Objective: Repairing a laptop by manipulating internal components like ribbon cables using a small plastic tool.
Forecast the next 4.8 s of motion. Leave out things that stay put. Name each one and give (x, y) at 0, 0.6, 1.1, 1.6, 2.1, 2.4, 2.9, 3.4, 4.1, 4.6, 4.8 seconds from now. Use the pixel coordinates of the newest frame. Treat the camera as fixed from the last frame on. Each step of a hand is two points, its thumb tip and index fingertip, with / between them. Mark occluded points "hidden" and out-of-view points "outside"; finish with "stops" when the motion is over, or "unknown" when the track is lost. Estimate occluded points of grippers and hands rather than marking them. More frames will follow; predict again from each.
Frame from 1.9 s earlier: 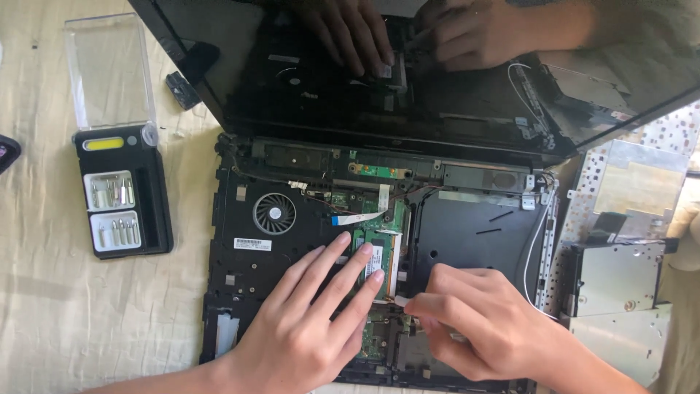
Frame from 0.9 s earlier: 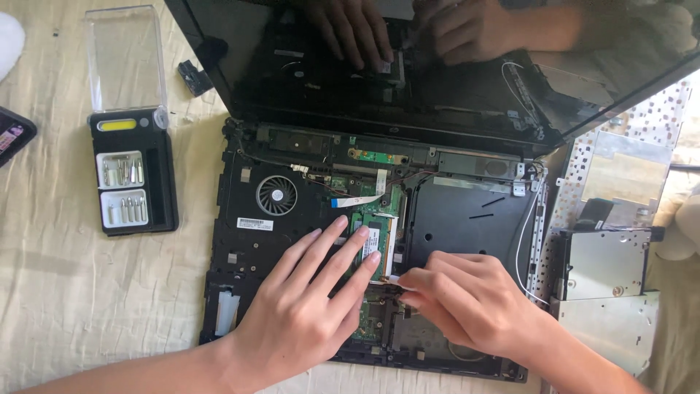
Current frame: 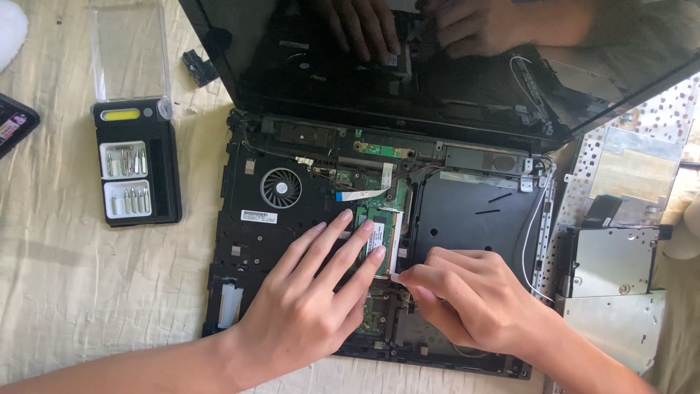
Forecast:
small white plastic pry tool: (396, 278) hidden hidden (387, 276) (389, 280) (391, 282) (391, 282) (392, 289) (396, 292) (445, 226) (417, 194)
left hand: (366, 284)/(379, 251) (363, 280)/(374, 238) (361, 282)/(371, 237) (360, 278)/(370, 233) (362, 278)/(362, 219) (361, 278)/(359, 214) (361, 280)/(368, 227) (363, 281)/(369, 226) (362, 285)/(368, 230) (369, 283)/(366, 213) (363, 277)/(360, 204)
right hand: (419, 280)/(407, 277) (391, 291)/(382, 278) (379, 307)/(384, 279) (381, 302)/(384, 282) (380, 299)/(382, 279) (390, 304)/(376, 282) (383, 302)/(376, 284) (392, 312)/(377, 297) (392, 306)/(384, 295) (435, 231)/(437, 227) (402, 201)/(410, 192)

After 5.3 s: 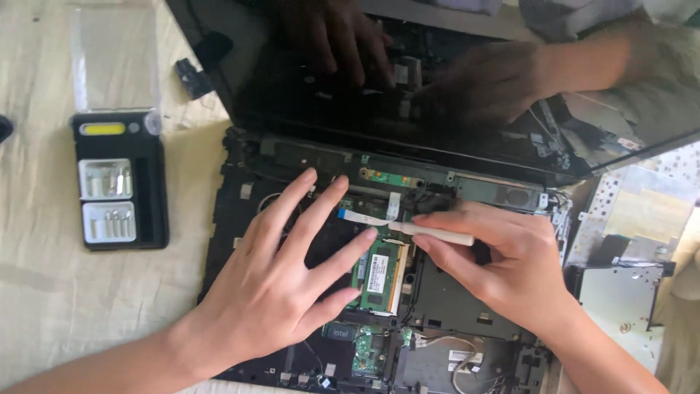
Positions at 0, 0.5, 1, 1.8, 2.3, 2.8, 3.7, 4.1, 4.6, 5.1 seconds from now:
left hand: (362, 288)/(372, 231) (357, 275)/(366, 205) (356, 274)/(362, 209) stops

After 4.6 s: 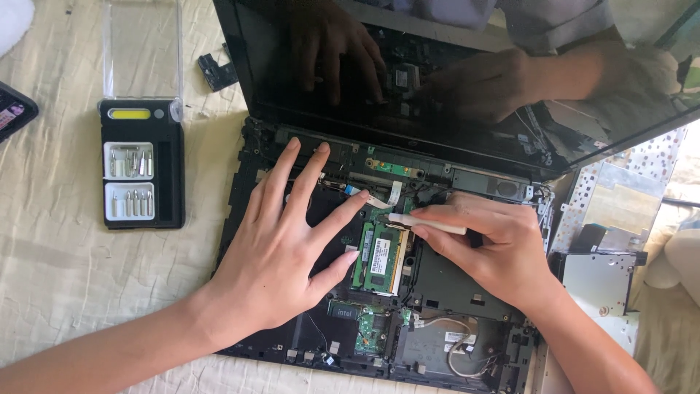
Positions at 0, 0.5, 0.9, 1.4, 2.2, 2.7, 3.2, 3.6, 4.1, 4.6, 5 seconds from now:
left hand: (357, 253)/(366, 191) (358, 251)/(366, 191) (358, 252)/(366, 191) (357, 253)/(368, 188) (357, 255)/(369, 188) (356, 256)/(364, 187) (318, 198)/(334, 167) (316, 193)/(331, 163) (315, 194)/(330, 161) (315, 195)/(329, 163) (314, 192)/(332, 153)

